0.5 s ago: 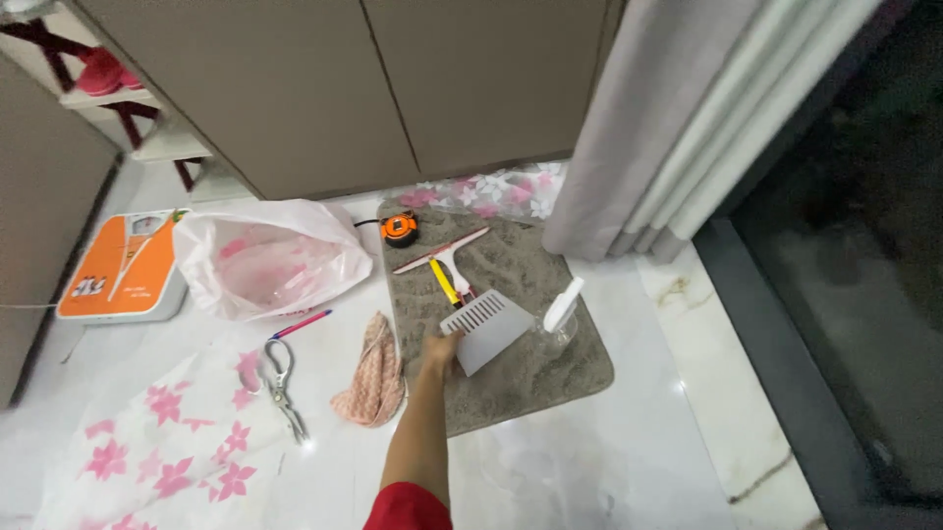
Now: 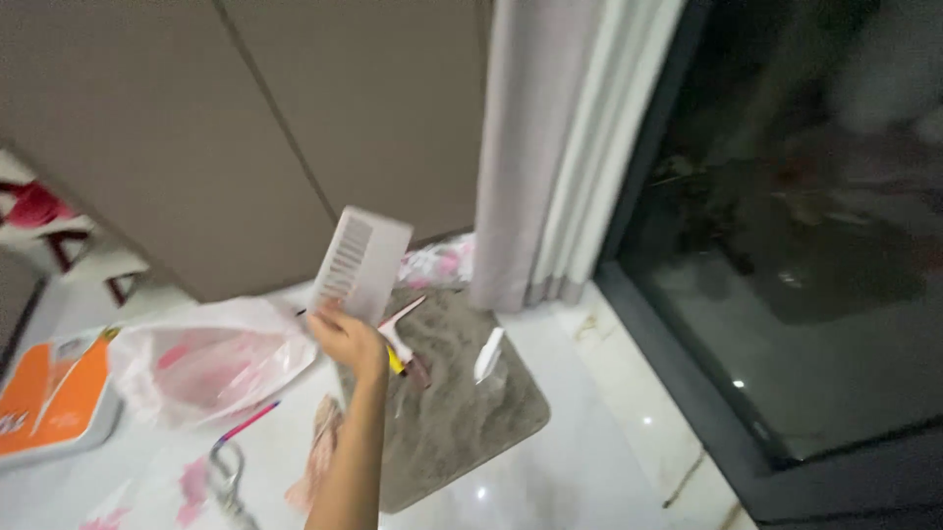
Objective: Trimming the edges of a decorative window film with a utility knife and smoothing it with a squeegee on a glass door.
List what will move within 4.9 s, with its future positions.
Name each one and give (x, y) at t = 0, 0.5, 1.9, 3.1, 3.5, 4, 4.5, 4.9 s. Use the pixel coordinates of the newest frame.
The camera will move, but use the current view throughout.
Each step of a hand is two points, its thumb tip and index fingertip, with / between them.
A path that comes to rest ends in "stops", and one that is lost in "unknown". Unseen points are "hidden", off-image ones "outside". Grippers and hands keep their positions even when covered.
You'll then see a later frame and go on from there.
white slotted plastic scraper: (359, 269) outside hidden hidden hidden hidden hidden hidden
left hand: (325, 311)/(334, 309) outside unknown

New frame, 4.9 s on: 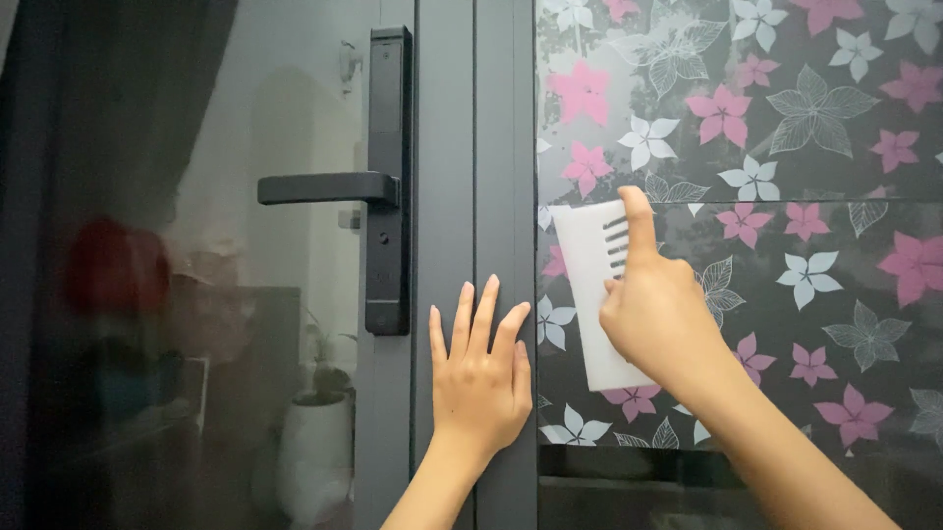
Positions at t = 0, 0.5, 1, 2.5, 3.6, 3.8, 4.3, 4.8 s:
white slotted plastic scraper: (611, 294) (601, 348) (646, 394) outside (597, 529) outside (590, 522) (568, 496)
left hand: (517, 346)/(527, 310) (522, 347)/(531, 310) (526, 349)/(531, 313) (547, 366)/(530, 320) stops
right hand: (627, 286)/(624, 195) (598, 343)/(623, 253) (653, 389)/(683, 335) outside/(645, 495) outside/(641, 458) outside/(610, 476) outside/(602, 452) outside/(569, 448)

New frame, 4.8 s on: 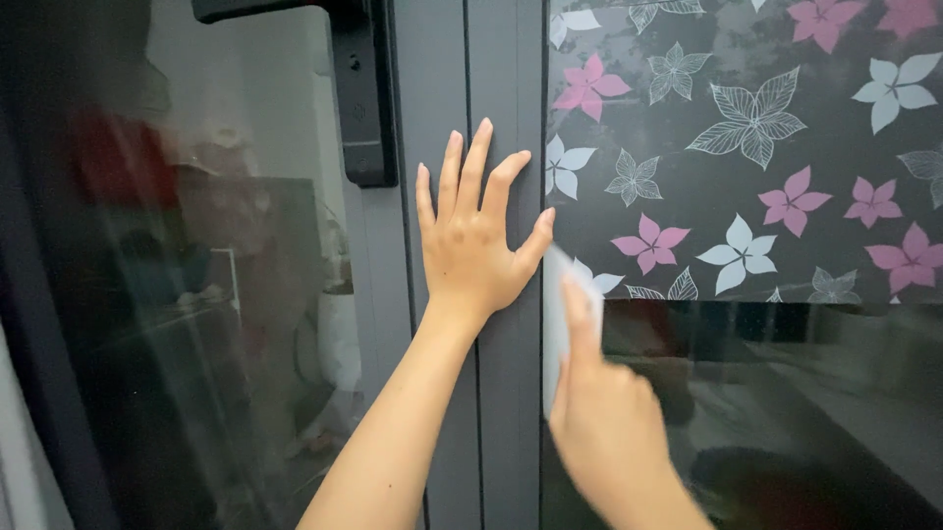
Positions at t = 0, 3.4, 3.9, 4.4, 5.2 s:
yellow utility knife: hidden outside outside outside (577, 358)
white slotted plastic scraper: (569, 336) hidden hidden (682, 292) (671, 267)

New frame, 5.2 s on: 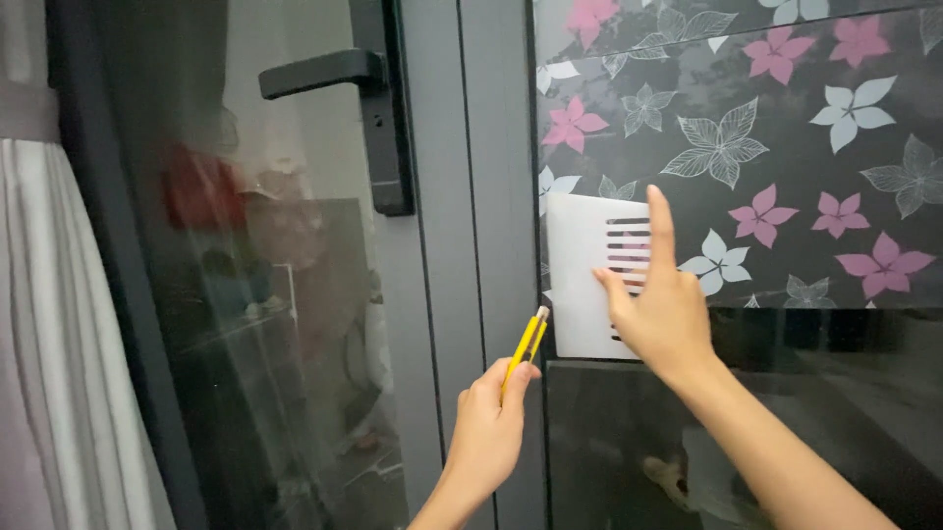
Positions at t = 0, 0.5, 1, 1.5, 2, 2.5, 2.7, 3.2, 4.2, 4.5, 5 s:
yellow utility knife: (523, 353) (536, 289) (530, 286) (528, 291) (527, 280) (531, 255) (535, 259) (544, 288) (542, 322) (542, 342) (545, 351)
white slotted plastic scraper: (603, 277) (593, 276) (592, 273) stops
left hand: (523, 366)/(540, 382) (535, 316)/(526, 271) (531, 302)/(533, 286) (535, 294)/(526, 305) (514, 292)/(523, 315) (538, 308)/(528, 250) (548, 305)/(536, 245) (561, 332)/(545, 268) (553, 372)/(540, 313) (556, 387)/(542, 329) (557, 390)/(539, 339)
right hand: (605, 275)/(654, 190) (595, 273)/(641, 194) (592, 271)/(640, 193) (586, 272)/(638, 194) (585, 272)/(635, 191) (583, 272)/(629, 189) (582, 272)/(630, 190) (582, 272)/(632, 191) (587, 273)/(623, 191) stops

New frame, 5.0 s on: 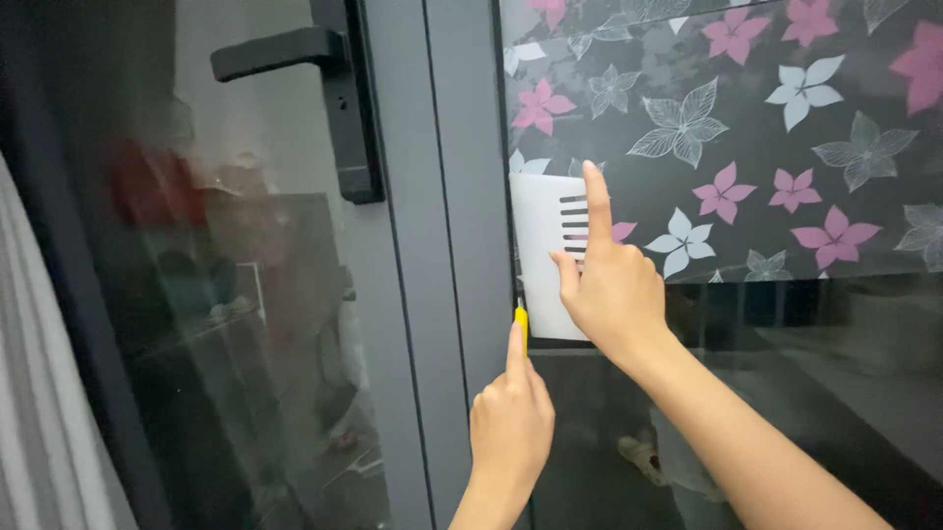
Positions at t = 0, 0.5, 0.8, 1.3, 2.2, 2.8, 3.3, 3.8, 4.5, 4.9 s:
yellow utility knife: (522, 336) (516, 264) (515, 257) (515, 281) (520, 331) (522, 345) (518, 293) (519, 272) (528, 328) (527, 341)
white slotted plastic scraper: (558, 258) (559, 259) (557, 257) (552, 262) (548, 265) (551, 265) (557, 268) (552, 260) (548, 272) (546, 277)
left hand: (534, 373)/(515, 324) (529, 311)/(512, 264) (530, 307)/(512, 258) (525, 320)/(513, 260) (544, 363)/(520, 314) (537, 380)/(521, 328) (527, 342)/(514, 293) (544, 303)/(517, 256) (535, 368)/(526, 312) (541, 381)/(527, 325)
right hand: (561, 255)/(592, 169) (562, 258)/(598, 174) (556, 256)/(591, 165) (555, 262)/(582, 175) (552, 263)/(576, 181) (553, 265)/(580, 183) (561, 267)/(586, 184) (558, 269)/(583, 184) (551, 274)/(574, 192) (550, 278)/(573, 200)

